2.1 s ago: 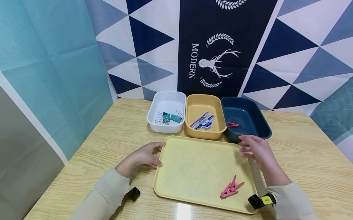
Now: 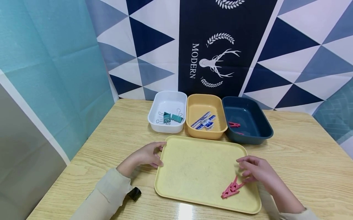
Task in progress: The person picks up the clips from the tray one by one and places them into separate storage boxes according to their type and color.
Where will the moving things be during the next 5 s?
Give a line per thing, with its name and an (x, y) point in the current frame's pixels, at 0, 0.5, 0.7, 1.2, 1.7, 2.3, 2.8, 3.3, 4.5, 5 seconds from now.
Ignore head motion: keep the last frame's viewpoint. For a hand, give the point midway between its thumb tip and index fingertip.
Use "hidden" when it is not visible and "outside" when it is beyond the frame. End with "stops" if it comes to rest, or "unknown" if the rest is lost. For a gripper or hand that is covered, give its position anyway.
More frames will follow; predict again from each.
pink clothespin: (236, 185) (236, 185) (235, 186) (231, 184) (231, 177) (231, 168) (233, 160) (235, 154) (241, 137) (244, 133)
pink clothespin: (228, 193) (228, 193) (228, 193) (223, 190) stops
right hand: (244, 163) (244, 177) (243, 182) (239, 183) (240, 177) (239, 168) (241, 160) (242, 154) (250, 138) (253, 134)

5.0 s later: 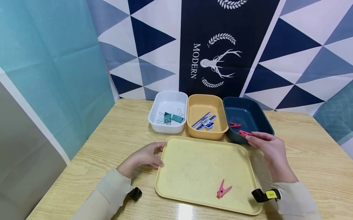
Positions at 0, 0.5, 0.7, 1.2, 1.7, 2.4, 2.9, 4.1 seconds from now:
pink clothespin: (245, 134) (247, 128) (247, 127) (244, 124) (238, 130) stops
right hand: (254, 135) (256, 128) (256, 127) (253, 124) (258, 119) (261, 122) (260, 125) (249, 136)

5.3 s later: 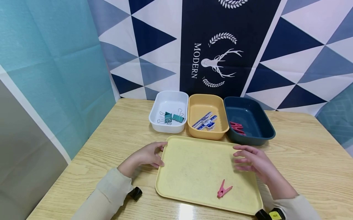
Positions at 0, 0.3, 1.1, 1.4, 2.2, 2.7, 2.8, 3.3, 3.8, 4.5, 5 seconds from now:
pink clothespin: (223, 191) (223, 191) (223, 191) (218, 193) (215, 184) (217, 174) (218, 172) (221, 162) (225, 152) (235, 138) (241, 133)
right hand: (241, 149) (237, 154) (232, 179) (228, 187) (228, 184) (230, 176) (231, 174) (235, 164) (238, 155) (246, 142) (250, 138)

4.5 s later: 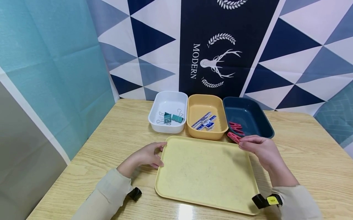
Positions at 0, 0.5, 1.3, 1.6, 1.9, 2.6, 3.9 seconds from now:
pink clothespin: (234, 138) (240, 133) (248, 129) (250, 127) (251, 126) (250, 132) (250, 132)
right hand: (245, 142) (249, 137) (256, 132) (256, 129) (256, 128) (262, 122) (263, 127)

